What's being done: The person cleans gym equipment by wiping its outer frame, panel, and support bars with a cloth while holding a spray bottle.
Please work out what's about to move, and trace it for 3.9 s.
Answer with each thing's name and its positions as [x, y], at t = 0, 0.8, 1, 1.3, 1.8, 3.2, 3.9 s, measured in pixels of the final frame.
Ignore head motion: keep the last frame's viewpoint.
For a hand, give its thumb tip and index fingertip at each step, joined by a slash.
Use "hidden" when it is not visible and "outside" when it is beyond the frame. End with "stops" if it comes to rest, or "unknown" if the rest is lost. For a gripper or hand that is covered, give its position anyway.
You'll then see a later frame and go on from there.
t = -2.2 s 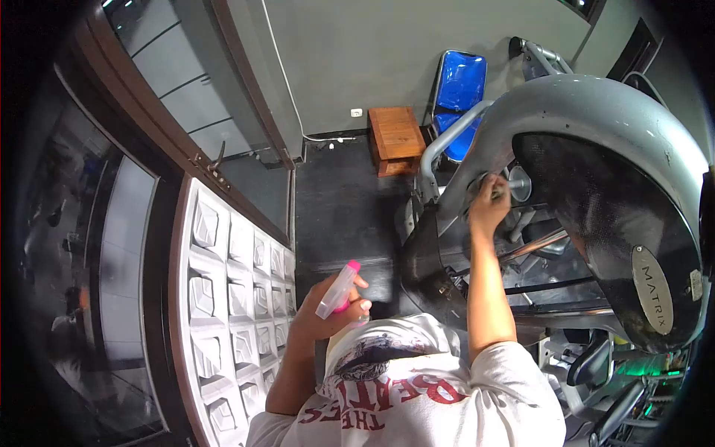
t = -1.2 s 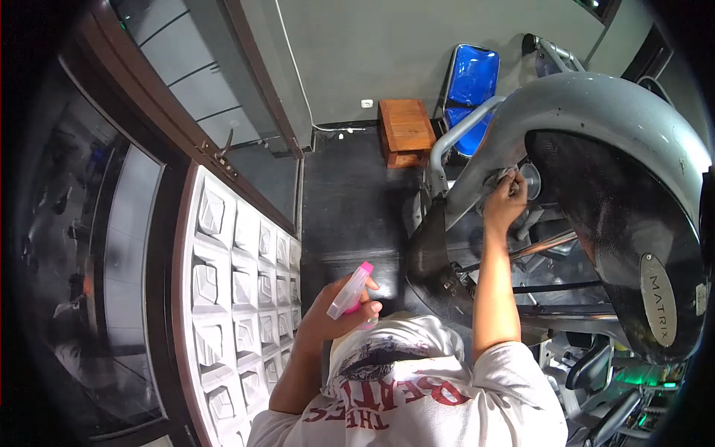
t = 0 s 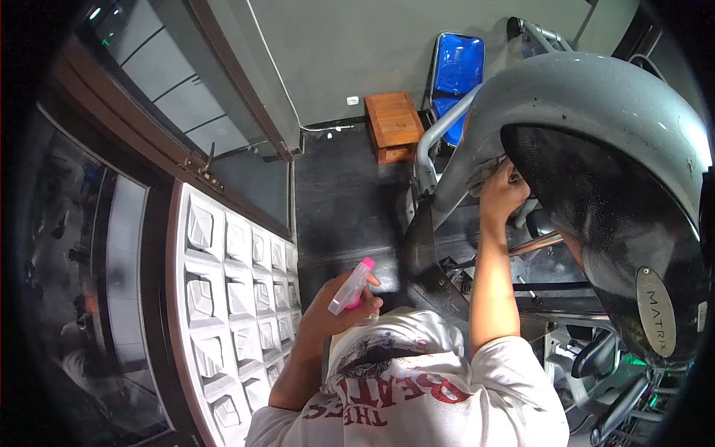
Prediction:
clear spray bottle with pink nozzle: [355, 295] [363, 285] [360, 286] [358, 287] [361, 290] [321, 298] [334, 299]
left hand: [378, 304]/[375, 285] [387, 296]/[385, 277] [385, 297]/[382, 277] [381, 298]/[380, 279] [383, 301]/[383, 283] [346, 306]/[343, 287] [358, 305]/[355, 286]
right hand: [512, 153]/[519, 149] [499, 166]/[499, 164] [509, 151]/[518, 148] [493, 167]/[495, 169] [503, 160]/[503, 160] [497, 160]/[502, 160] [496, 165]/[499, 165]

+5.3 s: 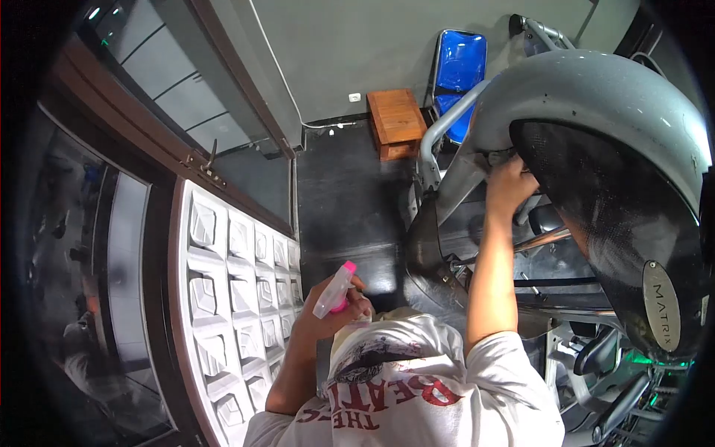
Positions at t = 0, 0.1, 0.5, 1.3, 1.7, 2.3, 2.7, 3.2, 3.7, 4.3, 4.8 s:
clear spray bottle with pink nozzle: [340, 299] [337, 301] [323, 296] [348, 281] [358, 278] [338, 290] [344, 289] [329, 291] [326, 293] [317, 303] [313, 302]
gray cleaning cloth: [492, 164] [493, 169] [491, 166] [500, 175] [485, 178] [494, 172] [483, 180] [482, 181] [478, 180] [451, 207] [451, 198]
left hand: [365, 307]/[362, 288] [362, 305]/[358, 288] [349, 300]/[344, 280] [371, 289]/[369, 269] [383, 288]/[380, 269] [361, 298]/[359, 277] [368, 295]/[367, 276] [353, 296]/[350, 277] [349, 298]/[346, 278] [343, 301]/[338, 281] [338, 301]/[332, 284]
right hand: [513, 147]/[526, 147] [510, 150]/[522, 148] [502, 163]/[509, 158] [508, 159]/[515, 153] [491, 168]/[493, 164] [508, 157]/[512, 156] [502, 162]/[502, 162] [489, 170]/[489, 170] [497, 169]/[499, 166] [472, 185]/[471, 188] [467, 178]/[466, 179]

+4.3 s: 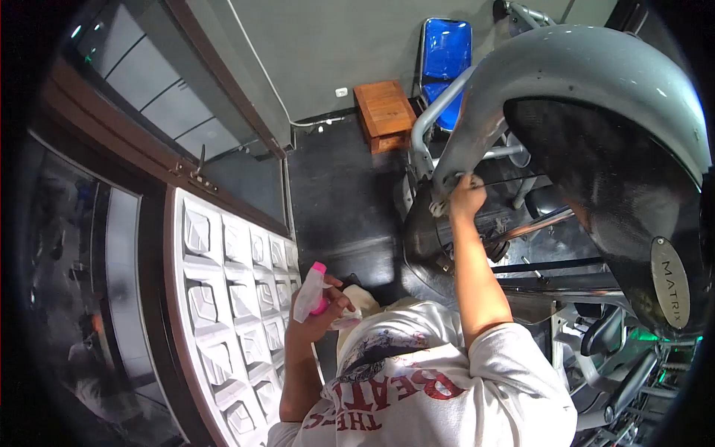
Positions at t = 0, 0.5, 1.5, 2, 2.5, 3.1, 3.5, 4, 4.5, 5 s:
clear spray bottle with pink nozzle: [317, 303] [313, 302] [306, 243] [280, 175] [283, 167] [280, 164] [288, 161] [277, 161] [279, 160] [259, 170]
gray cleaning cloth: [447, 194] [446, 185] [445, 193] [441, 197] [456, 175] [450, 184] [452, 170] [411, 60] [469, 119] [431, 169]
left hand: [344, 298]/[337, 279] [339, 299]/[331, 282] [330, 248]/[328, 229] [298, 181]/[301, 163] [302, 172]/[307, 162] [298, 173]/[304, 159] [302, 170]/[310, 157] [293, 164]/[299, 156] [294, 160]/[299, 151] [273, 168]/[275, 159]
right hand: [466, 171]/[465, 175] [462, 164]/[460, 166] [472, 175]/[464, 178] [467, 182]/[467, 188] [479, 166]/[472, 169] [472, 176]/[471, 179] [471, 163]/[470, 168] [408, 79]/[406, 59] [432, 130]/[446, 130] [416, 177]/[419, 173]

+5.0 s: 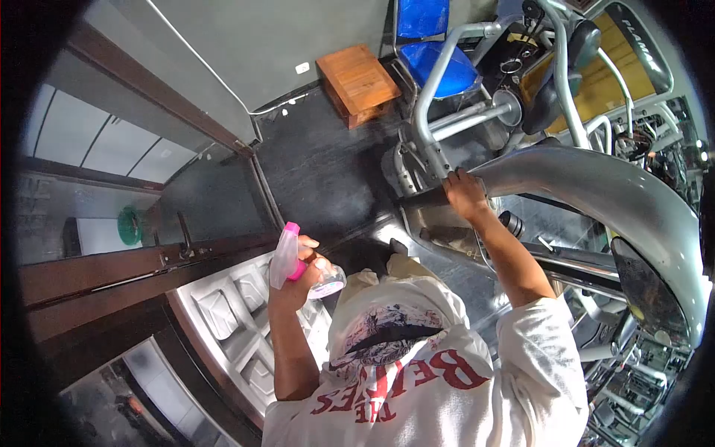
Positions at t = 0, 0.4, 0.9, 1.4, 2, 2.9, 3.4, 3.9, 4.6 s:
clear spray bottle with pink nozzle: [299, 267] [315, 265] [335, 267] [319, 285] [324, 294] [323, 303] [334, 297] [331, 309] [374, 328]
gray cleaning cloth: [464, 181] [464, 201] [485, 219] [486, 250] [484, 245] [486, 247] [482, 249] [473, 212] [476, 211]
left hand: [320, 261]/[312, 242] [336, 261]/[332, 242] [357, 264]/[355, 246] [339, 280]/[335, 263] [345, 291]/[340, 277] [346, 299]/[338, 282] [356, 293]/[349, 276] [351, 300]/[341, 286] [392, 320]/[381, 306]
right hand: [449, 192]/[450, 186] [461, 210]/[461, 203] [484, 216]/[489, 211] [485, 241]/[487, 244] [479, 243]/[479, 243] [470, 228]/[468, 230] [473, 241]/[473, 242] [464, 221]/[464, 223] [461, 211]/[460, 218]

